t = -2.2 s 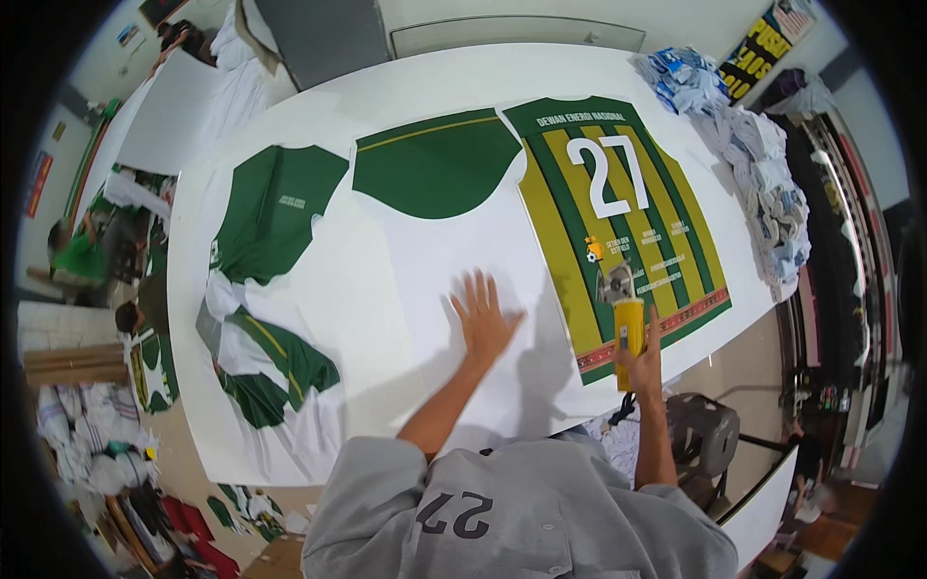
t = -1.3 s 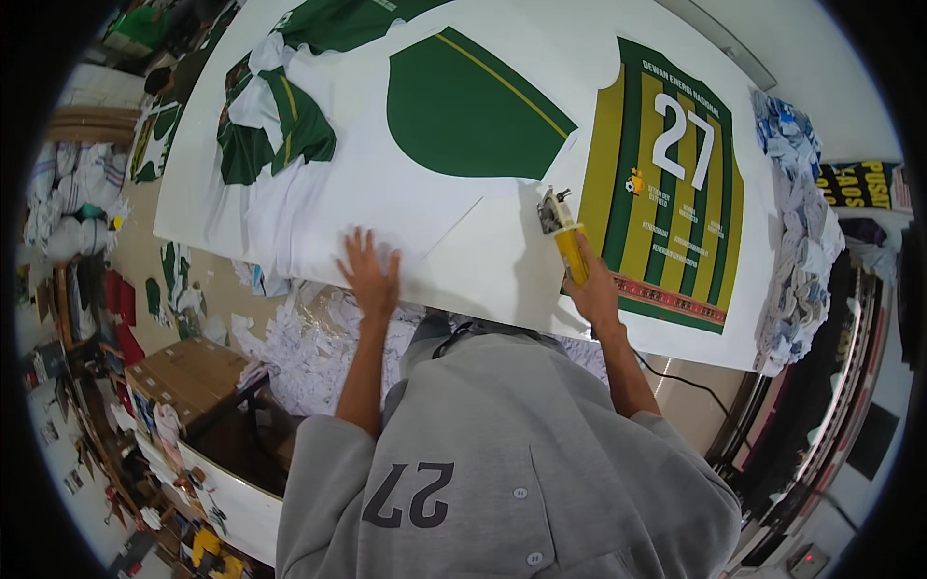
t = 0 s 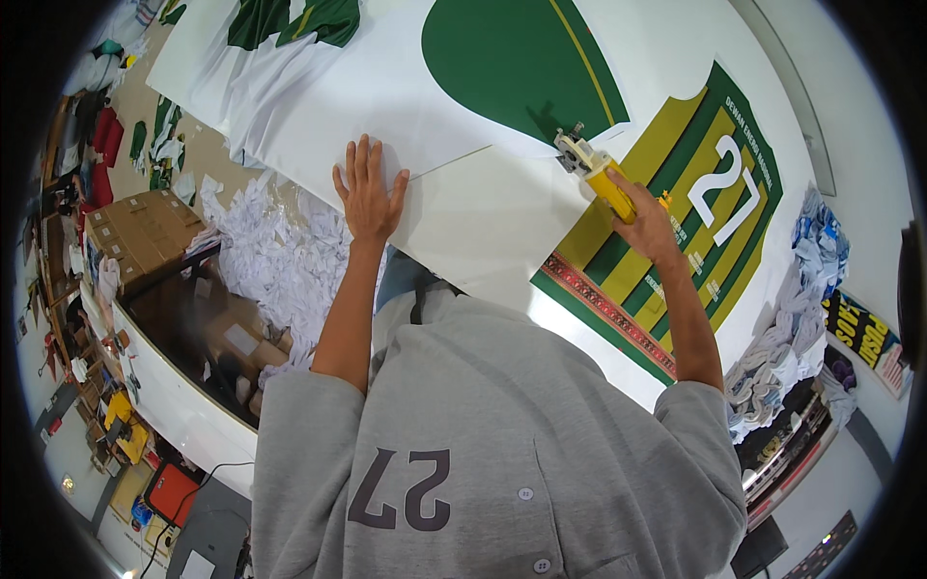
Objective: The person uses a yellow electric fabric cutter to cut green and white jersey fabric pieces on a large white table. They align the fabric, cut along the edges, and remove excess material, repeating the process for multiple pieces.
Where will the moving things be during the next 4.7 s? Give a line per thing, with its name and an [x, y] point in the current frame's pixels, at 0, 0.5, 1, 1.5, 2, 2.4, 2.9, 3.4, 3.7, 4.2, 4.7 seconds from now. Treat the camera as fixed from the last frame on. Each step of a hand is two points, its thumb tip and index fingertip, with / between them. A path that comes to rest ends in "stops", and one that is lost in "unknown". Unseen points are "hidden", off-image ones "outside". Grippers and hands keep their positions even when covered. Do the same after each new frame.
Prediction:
yellow electric fabric cutter: [601, 178] [581, 161] [539, 135] [482, 110] [453, 87] [441, 57] [455, 15] outside [492, 39] [543, 225] [541, 204]
white fabric offcut: [403, 123] [401, 126] [395, 130] [386, 126] [381, 131] [382, 126] [382, 126] [382, 125] [367, 138] hidden hidden
left hand: [405, 172]/[377, 142] [407, 172]/[380, 143] [410, 173]/[384, 142] [414, 176]/[396, 145] [410, 193]/[405, 152] [377, 108]/[387, 79] unknown
right hand: [615, 220]/[609, 171] [602, 198]/[585, 148] [567, 174]/[542, 122] [506, 149]/[487, 92] [456, 132]/[469, 74] [430, 98]/[460, 45] [430, 47]/[476, 10] [454, 9]/outside [461, 67]/[523, 33] [502, 240]/[565, 230] [497, 226]/[559, 211]

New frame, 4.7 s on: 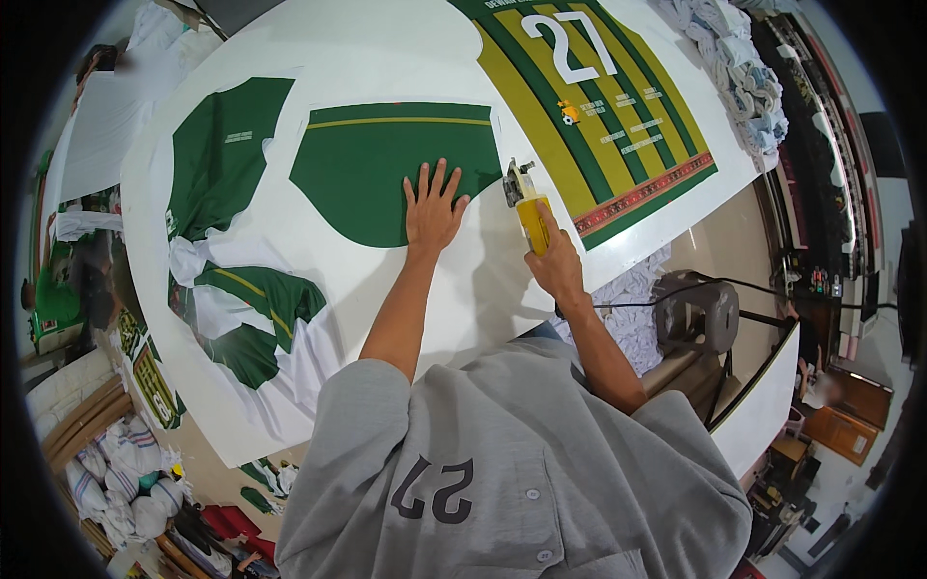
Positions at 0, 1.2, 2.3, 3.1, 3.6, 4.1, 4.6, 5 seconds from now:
yellow electric fabric cutter: [530, 214] [513, 149] [566, 268] [503, 279] [491, 260] [465, 221] [425, 171] [390, 135]
green sleeve panel with yellow stripe: [397, 168] [396, 170] [356, 219] stops
left hand: [464, 197]/[455, 169] [470, 203]/[460, 172] [381, 296]/[384, 264] [441, 254]/[404, 225] [444, 256]/[407, 226] [449, 257]/[410, 227] stops
right hand: [531, 256]/[541, 203] [514, 189]/[527, 138] [577, 308]/[577, 254] [520, 314]/[506, 266] [508, 297]/[494, 247] [484, 256]/[467, 204] [444, 206]/[428, 153] [409, 165]/[394, 116]

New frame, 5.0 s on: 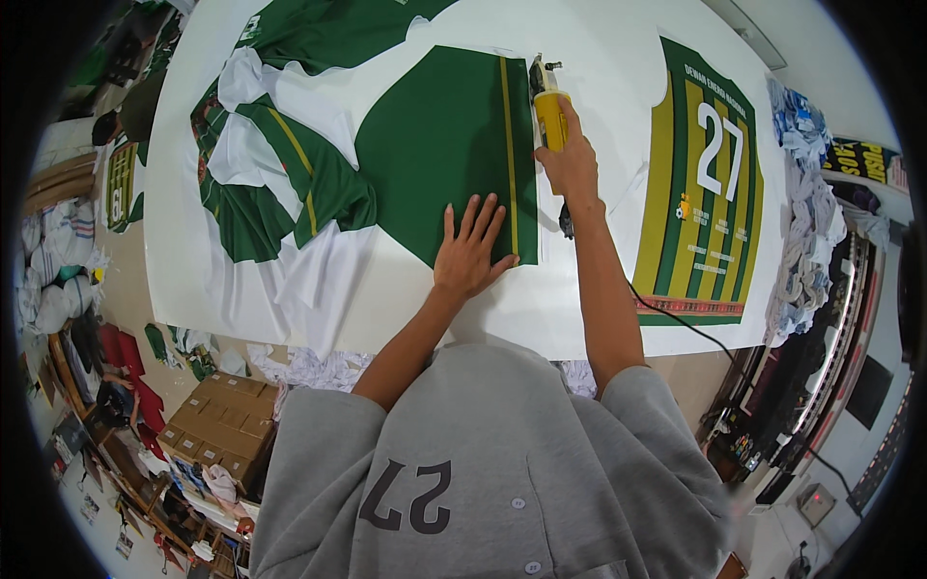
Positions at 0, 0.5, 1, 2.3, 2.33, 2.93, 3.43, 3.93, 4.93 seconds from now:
yellow electric fabric cutter: [547, 111] [564, 75] [602, 307] [575, 332] [577, 332] [578, 326] [577, 319] [574, 310] [573, 227]
green sleeve panel with yellow stripe: [452, 152] [456, 159] [456, 263] [453, 276] [453, 277] [450, 273] [448, 270] [446, 265] [448, 260]
left hand: [516, 257]/[500, 207] [509, 270]/[499, 217] [456, 304]/[457, 284] [518, 291]/[510, 250] [519, 290]/[511, 249] unknown
right hand: [543, 150]/[563, 99] [552, 102]/[576, 58] [589, 346]/[615, 297] [576, 367]/[586, 327] [577, 367]/[586, 327] [581, 357]/[586, 319] [580, 352]/[586, 312] [576, 345]/[583, 302] [571, 269]/[589, 215]

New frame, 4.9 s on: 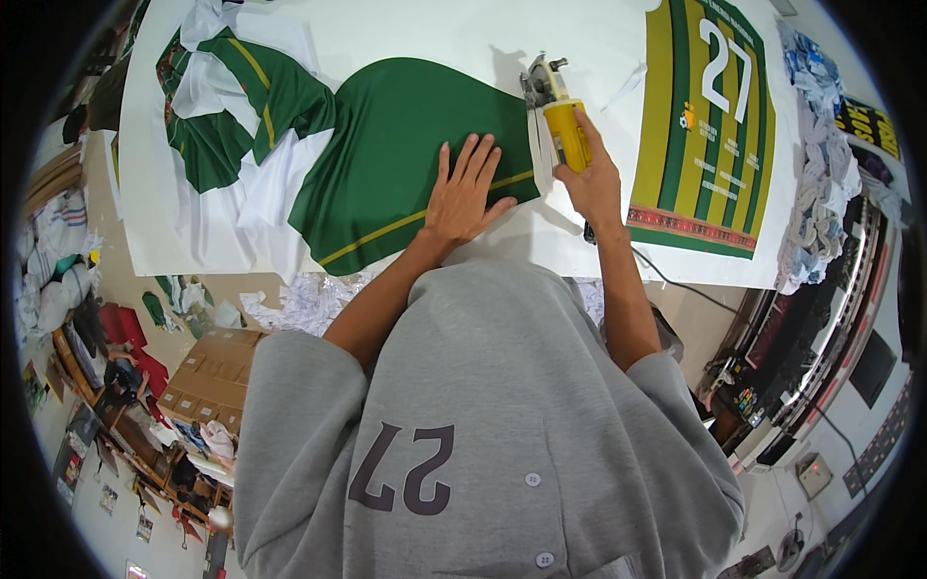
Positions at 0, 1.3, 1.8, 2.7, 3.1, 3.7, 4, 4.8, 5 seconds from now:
yellow electric fabric cutter: [561, 124] [613, 184] [618, 175] [666, 277] [677, 275] [689, 283] [689, 255] [654, 257] [658, 248]
green sleeve panel with yellow stripe: [414, 156] [421, 160] [154, 390] hidden hidden hidden hidden hidden hidden
striped number 27 jersey panel: [710, 123] [710, 123] [710, 123] [710, 123] [721, 144] [600, 119] [576, 114] [514, 112] [502, 108]
left hand: [510, 200]/[493, 148] [405, 170]/[424, 148] [183, 326]/[169, 336] [597, 196]/[609, 155] [604, 250]/[620, 238] [342, 148]/[345, 134] [451, 118]/[420, 86] [507, 135]/[495, 100] [605, 180]/[610, 148]
right hand: [560, 171]/[579, 112] [600, 229]/[627, 174] [610, 208]/[642, 158] [643, 304]/[682, 281] [654, 303]/[689, 279] [666, 303]/[697, 283] [669, 282]/[700, 258] [642, 289]/[665, 253] [646, 280]/[669, 242]

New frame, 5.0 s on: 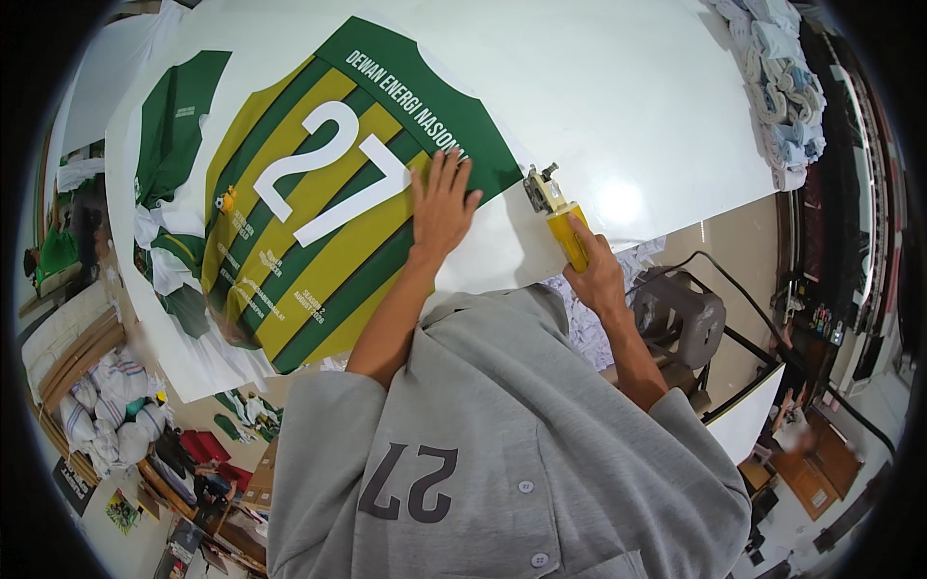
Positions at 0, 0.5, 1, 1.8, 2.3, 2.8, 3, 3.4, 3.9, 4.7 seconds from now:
yellow electric fabric cutter: [565, 229] [563, 221] [556, 200] [522, 122] [540, 110] [526, 108] [521, 105] [502, 95] [476, 77] [460, 51]
left hand: [472, 193]/[458, 161] [487, 198]/[475, 163] [491, 200]/[478, 165] [495, 203]/[482, 169] [496, 205]/[483, 171] unknown
right hand: [572, 268]/[573, 216] [571, 261]/[570, 208] [565, 243]/[563, 187] [541, 158]/[527, 105] [572, 134]/[535, 97] [555, 134]/[522, 91] [549, 136]/[518, 90] [527, 122]/[499, 76] [498, 109]/[478, 59] [481, 79]/[463, 32]

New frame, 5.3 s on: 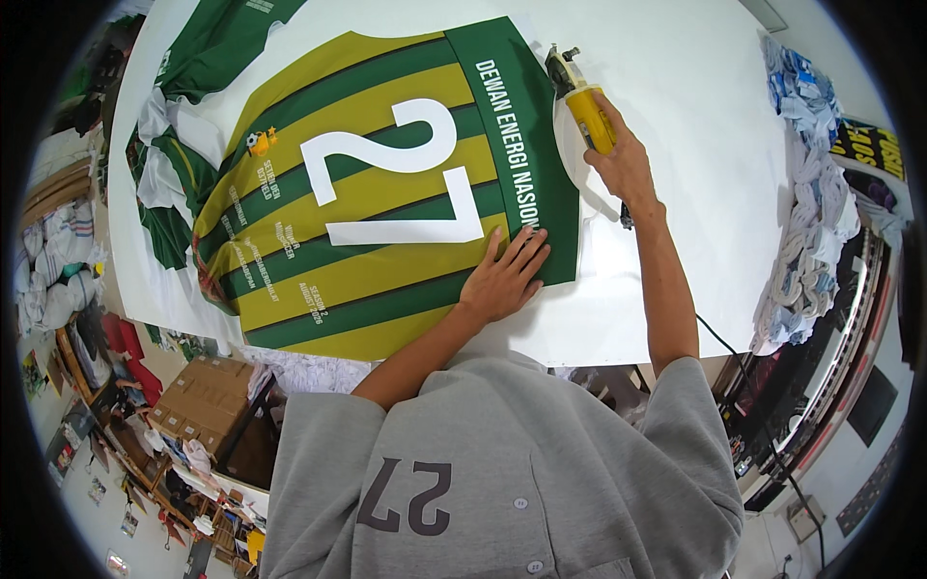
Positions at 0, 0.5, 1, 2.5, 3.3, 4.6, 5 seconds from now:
yellow electric fabric cutter: [584, 110] [564, 64] [539, 21] [725, 346] [472, 249] [700, 299] [712, 357]
striped number 27 jersey panel: [380, 191] [379, 191] [381, 192] [296, 310] [127, 377] hidden hidden
green sleeve print on white fabric: [185, 171] [185, 171] [185, 171] [185, 171] [185, 171] [550, 201] [524, 248]
right hand: [593, 153]/[597, 94] [579, 116]/[577, 56] [554, 67]/[549, 12] [725, 315]/[790, 271] [517, 221]/[554, 193] [676, 272]/[694, 277] [527, 253]/[552, 212]

